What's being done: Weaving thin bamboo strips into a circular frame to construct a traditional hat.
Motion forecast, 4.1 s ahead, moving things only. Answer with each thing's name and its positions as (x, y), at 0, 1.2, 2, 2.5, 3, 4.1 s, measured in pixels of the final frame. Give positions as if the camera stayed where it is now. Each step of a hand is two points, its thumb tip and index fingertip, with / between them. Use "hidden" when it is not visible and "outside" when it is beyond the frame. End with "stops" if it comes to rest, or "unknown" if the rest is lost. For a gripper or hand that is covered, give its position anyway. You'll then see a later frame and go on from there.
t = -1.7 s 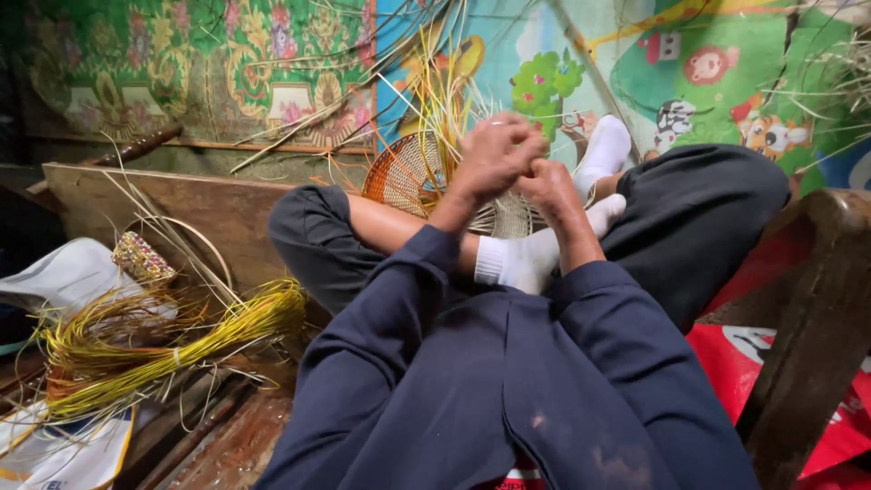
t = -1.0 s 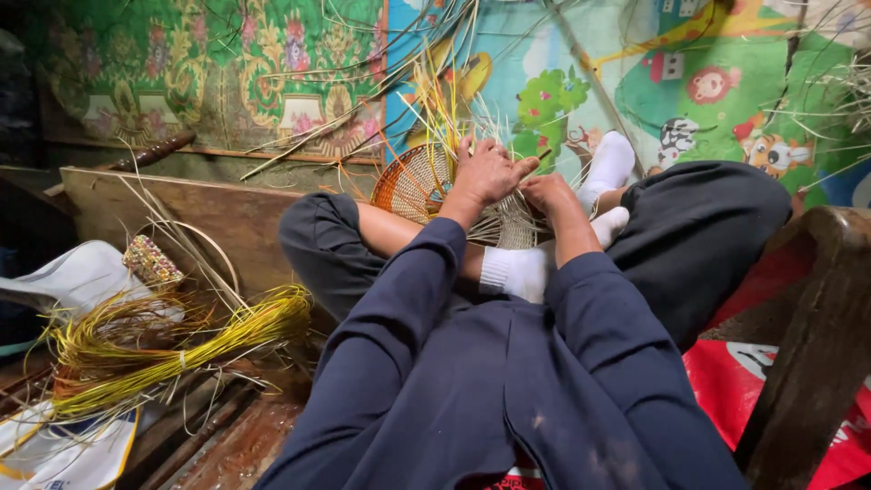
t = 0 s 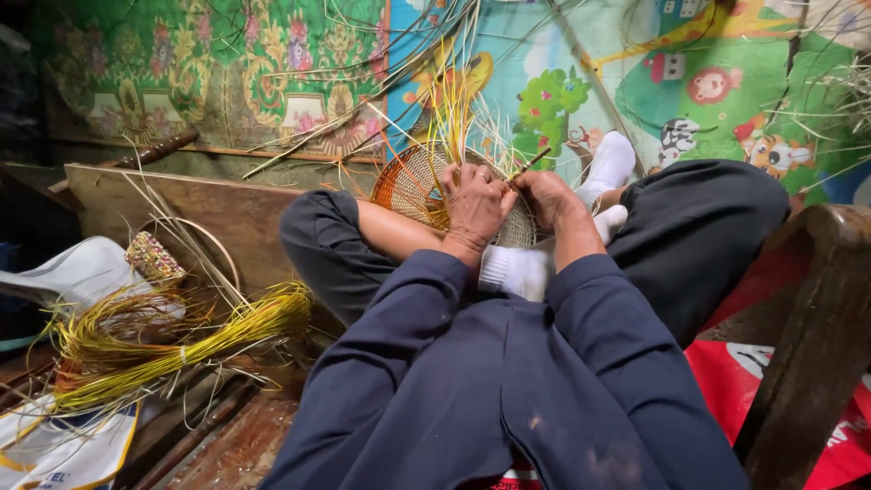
left hand: (513, 189)/(501, 193) (542, 161)/(522, 175) (518, 173)/(501, 175) (514, 182)/(504, 186) (601, 143)/(607, 138) (538, 154)/(515, 166)

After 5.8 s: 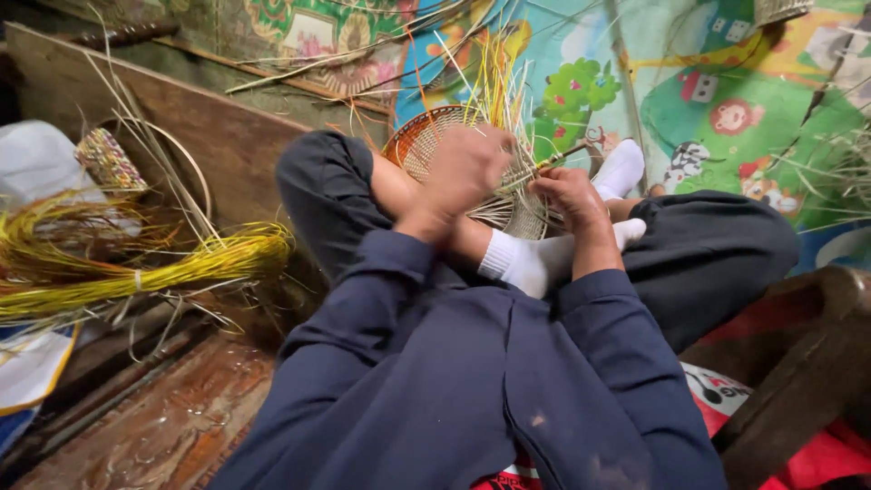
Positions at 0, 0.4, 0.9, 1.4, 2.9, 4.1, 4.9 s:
thin pale bamboo strip: (514, 182) hidden hidden hidden (469, 210) hidden hidden
left hand: (508, 149)/(493, 152) (531, 187)/(519, 189) (517, 179)/(507, 181) (499, 183)/(486, 191) (423, 237)/(423, 249) (520, 183)/(525, 181) (520, 184)/(517, 185)
right hand: (534, 185)/(539, 185) (532, 178)/(542, 184) (534, 177)/(543, 184) (517, 183)/(530, 181) (520, 195)/(535, 159) (521, 192)/(536, 163) (519, 184)/(530, 162)

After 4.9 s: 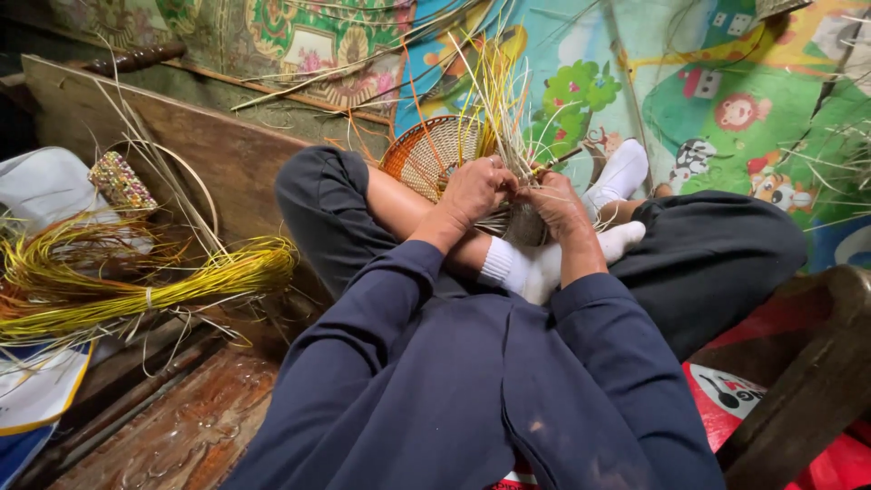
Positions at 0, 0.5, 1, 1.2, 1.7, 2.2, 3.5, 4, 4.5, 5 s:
pale woven bamboo piece with stick frame: (527, 215) (523, 213) (524, 213) (518, 208) (513, 199) (527, 196) (531, 198) (505, 187) (502, 191) (515, 198)
thin pale bamboo strip: hidden hidden hidden hidden hidden (399, 193) (436, 219) (432, 211) (424, 213) (418, 215)
left hand: (508, 192)/(505, 194) (487, 194)/(487, 188) (498, 196)/(497, 191) (496, 199)/(495, 193) (489, 192)/(489, 186) (324, 205)/(322, 205) (391, 230)/(389, 232) (390, 227)/(384, 219) (382, 223)/(382, 222) (380, 223)/(380, 221)
right hand: (507, 193)/(517, 170) (519, 198)/(520, 180) (519, 188)/(521, 182) (514, 185)/(517, 183) (506, 181)/(511, 176) (527, 184)/(530, 171) (532, 178)/(552, 144) (548, 192)/(556, 199) (545, 160)/(534, 145) (526, 178)/(519, 169)

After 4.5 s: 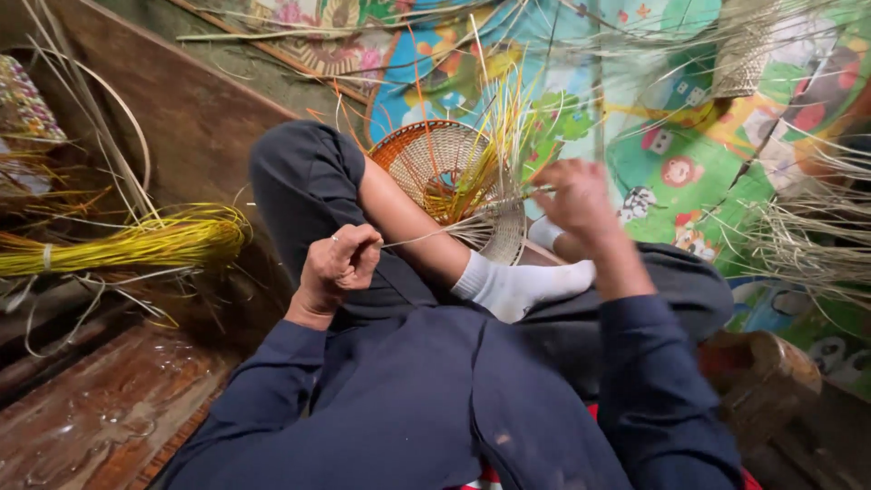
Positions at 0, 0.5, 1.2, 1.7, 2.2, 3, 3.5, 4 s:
right hand: (543, 199)/(536, 181) (520, 212)/(516, 201) (509, 203)/(515, 196) (504, 199)/(513, 194) (501, 202)/(506, 195) (501, 212)/(518, 201) (505, 207)/(511, 200) (501, 200)/(506, 191)

